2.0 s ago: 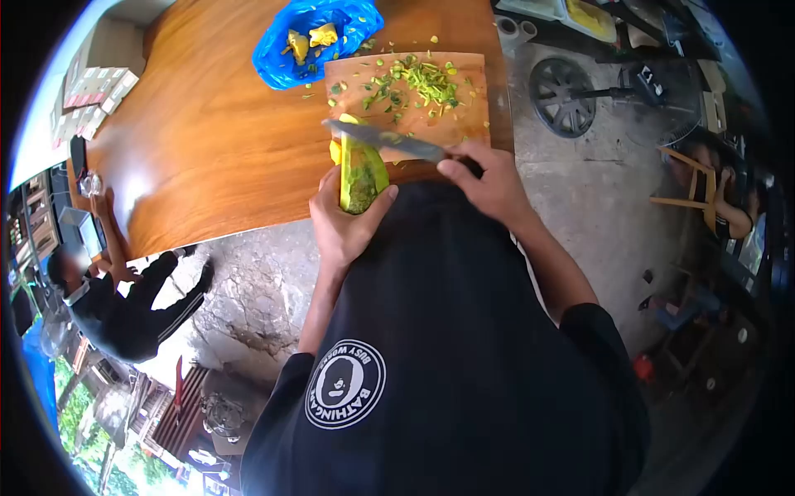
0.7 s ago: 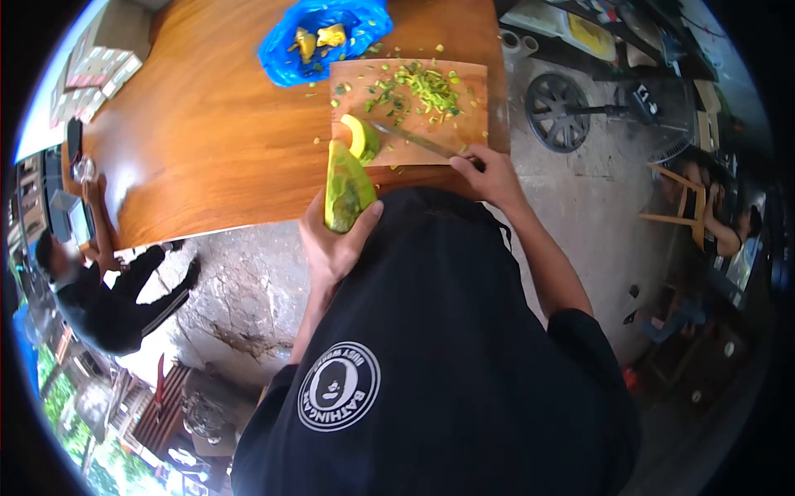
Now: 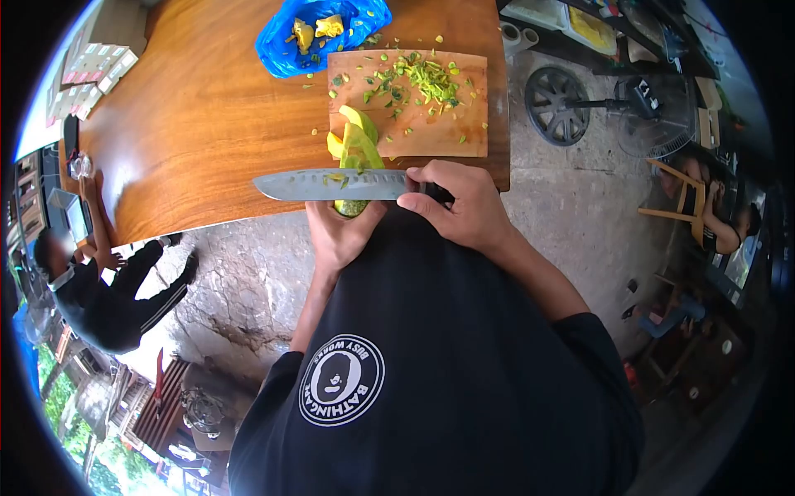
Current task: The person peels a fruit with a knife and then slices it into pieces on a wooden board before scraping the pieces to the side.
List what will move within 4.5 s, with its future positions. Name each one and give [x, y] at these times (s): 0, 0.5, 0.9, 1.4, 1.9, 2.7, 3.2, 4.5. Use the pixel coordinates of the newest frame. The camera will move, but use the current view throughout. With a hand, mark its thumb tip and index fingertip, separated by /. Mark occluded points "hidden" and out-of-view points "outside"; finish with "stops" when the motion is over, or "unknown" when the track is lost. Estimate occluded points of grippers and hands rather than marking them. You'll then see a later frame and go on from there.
large kitchen knife with black handle: [354, 185] [377, 170] [369, 219] [366, 233] [365, 189] [360, 209] [357, 192] [363, 169]
green-skinned squash wedge: [356, 166] [359, 187] [369, 182] [365, 198] [361, 213] [366, 188] [359, 181] [364, 186]
left hand: [384, 198]/[376, 176] [384, 198]/[371, 181] [382, 218]/[373, 183] [379, 228]/[372, 193] [380, 249]/[383, 213] [374, 234]/[383, 197] [373, 225]/[369, 191] [388, 203]/[376, 179]
right hand: [400, 202]/[418, 188] [436, 175]/[442, 160] [417, 223]/[423, 195] [412, 233]/[419, 205] [417, 200]/[423, 179] [417, 215]/[426, 191] [407, 204]/[415, 189] [411, 186]/[420, 173]

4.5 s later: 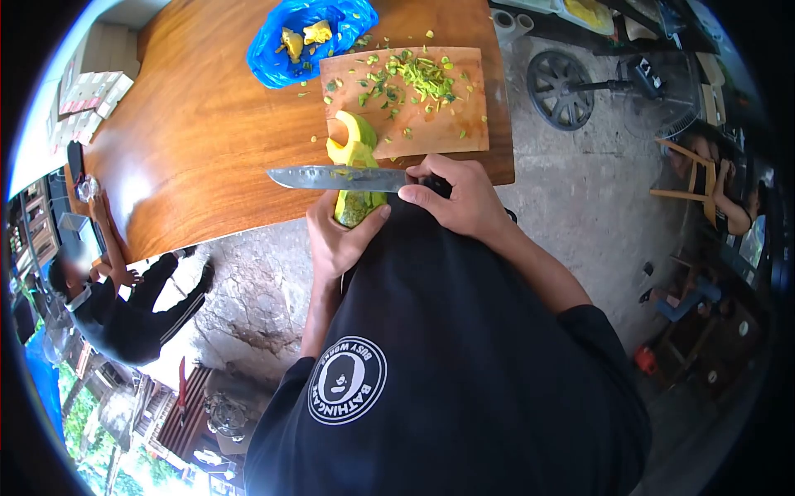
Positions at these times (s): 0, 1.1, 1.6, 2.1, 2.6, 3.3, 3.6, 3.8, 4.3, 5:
large kitchen knife with black handle: [355, 179] [331, 173] [334, 167] [370, 180] [420, 145] [361, 242] [368, 222] [367, 196] [350, 207] [369, 185]
green-skinned squash wedge: [359, 195] [358, 187] [361, 186] [369, 197] [363, 202] [363, 210] [355, 206] [341, 217] [348, 202] [341, 200]
left hand: [384, 209]/[371, 186] [388, 195]/[375, 172] [392, 191]/[381, 166] [392, 211]/[372, 187] [386, 227]/[370, 203] [376, 253]/[371, 205] [357, 260]/[369, 212] [349, 254]/[359, 215] [358, 239]/[359, 209] [356, 218]/[355, 194]
right hand: [404, 192]/[414, 177] [391, 193]/[404, 177] [395, 189]/[408, 176] [415, 197]/[427, 184] [458, 168]/[464, 164] [422, 242]/[422, 208] [421, 226]/[427, 199] [413, 202]/[420, 183] [403, 215]/[415, 195] [406, 195]/[418, 181]

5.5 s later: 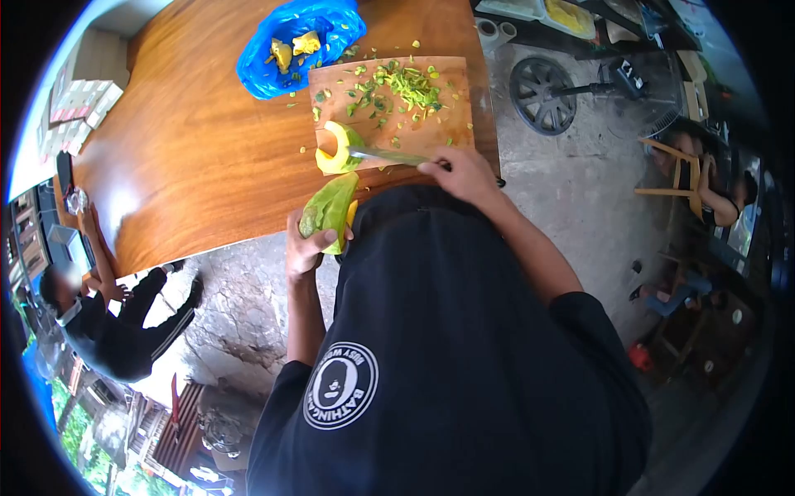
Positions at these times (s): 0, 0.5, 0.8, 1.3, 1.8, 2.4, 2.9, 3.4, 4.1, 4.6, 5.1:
large kitchen knife with black handle: [397, 157] [381, 142] [401, 120] [381, 115] [362, 119] [337, 162] [331, 167] [328, 172] [326, 176] [325, 170] [327, 163]
green-skinned squash wedge: [329, 212] [340, 173] [346, 165] [353, 165] [348, 163] [345, 146] [335, 142] [332, 144] [330, 148] [328, 144] [330, 141]
left hand: [340, 228]/[345, 205] [345, 198]/[354, 168] [369, 191]/[361, 151] [379, 190]/[370, 160] [337, 172]/[355, 143] [332, 191]/[351, 127] [335, 186]/[335, 134] [339, 191]/[328, 127] [337, 191]/[327, 128] [332, 181]/[325, 139] [332, 178]/[328, 143]
right hand: [423, 170]/[438, 166] [421, 163]/[432, 168] [423, 153]/[427, 153] [417, 155]/[414, 157] [413, 159]/[397, 138] [396, 192]/[385, 159] [395, 198]/[380, 164] [391, 198]/[376, 166] [386, 203]/[371, 170] [385, 197]/[370, 164] [383, 195]/[370, 161]

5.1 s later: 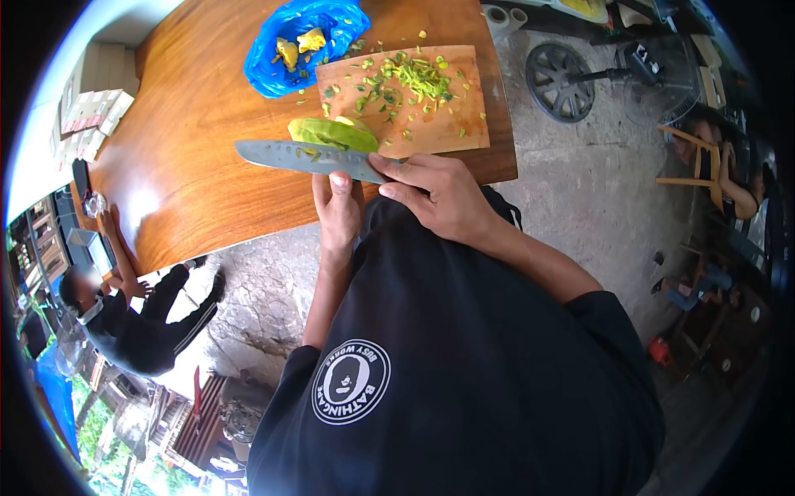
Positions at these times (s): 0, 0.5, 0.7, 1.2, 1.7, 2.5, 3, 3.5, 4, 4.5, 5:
large kitchen knife with black handle: [329, 160] [326, 161] [324, 160] [326, 159] [326, 158] [337, 158] [393, 97] [360, 118] [352, 117] [427, 88] [383, 84]
green-skinned squash wedge: [333, 138] [331, 139] [328, 137] [330, 138] [331, 137] [335, 135] [342, 152] [354, 157] [347, 149] [352, 147] [340, 152]
left hand: [335, 175]/[333, 139] [326, 178]/[342, 147] [325, 177]/[333, 146] [334, 175]/[336, 147] [336, 172]/[332, 142] [336, 172]/[339, 151] [364, 174]/[357, 138] [292, 160]/[354, 127] [350, 174]/[359, 130] [357, 163]/[358, 128] [370, 177]/[358, 151]
right hand: [386, 190]/[372, 156] [386, 191]/[372, 157] [382, 193]/[368, 159] [384, 193]/[371, 158] [385, 192]/[373, 158] [389, 189]/[377, 153] [430, 134]/[416, 144] [405, 143]/[409, 147] [367, 177]/[403, 142] [426, 118]/[431, 125] [418, 128]/[411, 132]

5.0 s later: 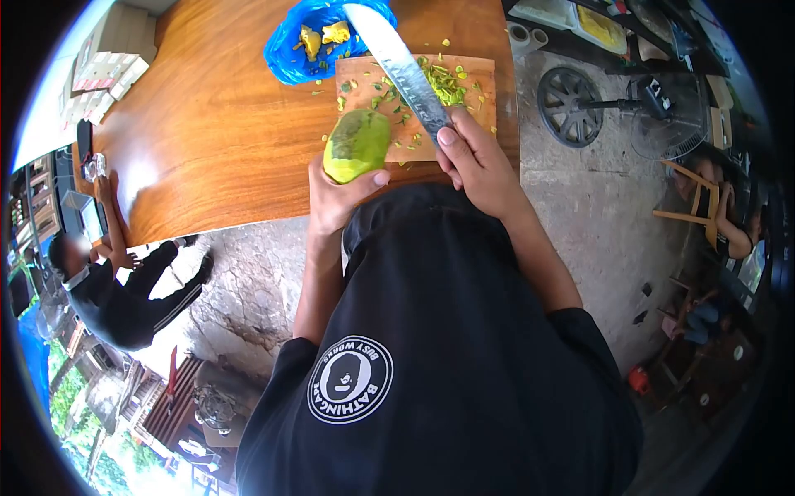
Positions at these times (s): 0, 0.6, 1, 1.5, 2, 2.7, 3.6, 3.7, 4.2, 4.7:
large kitchen knife with black handle: [410, 84] [373, 187] [384, 186] [384, 169] [382, 145] [390, 116] [434, 89] [434, 88] [456, 88] [430, 85]
green-skinned squash wedge: [356, 145] [385, 164] [395, 164] [365, 162] [375, 158] [377, 139] [360, 134] [358, 133] [340, 137] [384, 159]
left hand: [384, 174]/[374, 147] [405, 196]/[401, 178] [407, 197]/[405, 179] [376, 178]/[376, 175] [389, 171]/[388, 176] [386, 158]/[391, 151] [360, 151]/[382, 134] [363, 157]/[379, 130] [296, 188]/[350, 131] [332, 192]/[395, 151]
right hand: [438, 132]/[429, 136] [415, 209]/[400, 180] [425, 205]/[412, 176] [425, 186]/[415, 164] [423, 170]/[414, 151] [425, 140]/[417, 128] [444, 122]/[434, 127] [445, 124]/[439, 133] [453, 114]/[447, 119] [428, 134]/[420, 118]

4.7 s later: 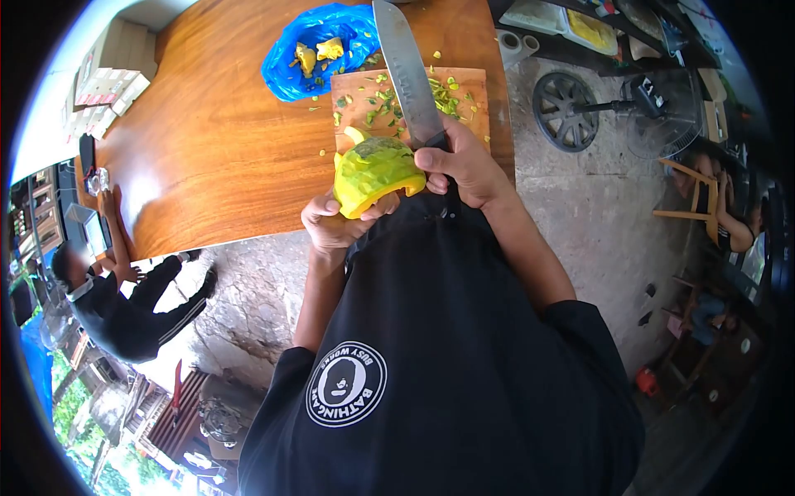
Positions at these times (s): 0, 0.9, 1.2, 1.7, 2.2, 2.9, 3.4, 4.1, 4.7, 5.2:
large kitchen knife with black handle: [417, 99] [413, 110] [407, 107] [374, 186] [376, 192] [439, 151] [379, 197] [437, 164] [388, 208] [408, 182]
green-skinned squash wedge: [376, 172] [381, 177] [378, 181] [379, 188] [382, 191] [375, 198] [377, 203] [376, 206] [380, 215] [378, 215]
left hand: [328, 205]/[387, 164] [397, 200]/[381, 162] [385, 192]/[374, 169] [396, 198]/[385, 172] [395, 198]/[385, 182] [390, 203]/[376, 185] [390, 209]/[381, 187] [389, 212]/[376, 190] [396, 230]/[381, 206] [391, 232]/[375, 210]
right hand: [416, 147]/[410, 131] [401, 200]/[412, 148] [434, 149]/[432, 144] [427, 190]/[420, 180] [431, 193]/[419, 183] [469, 179]/[469, 175] [436, 195]/[427, 186] [464, 179]/[466, 177] [439, 203]/[434, 195] [451, 190]/[451, 185]

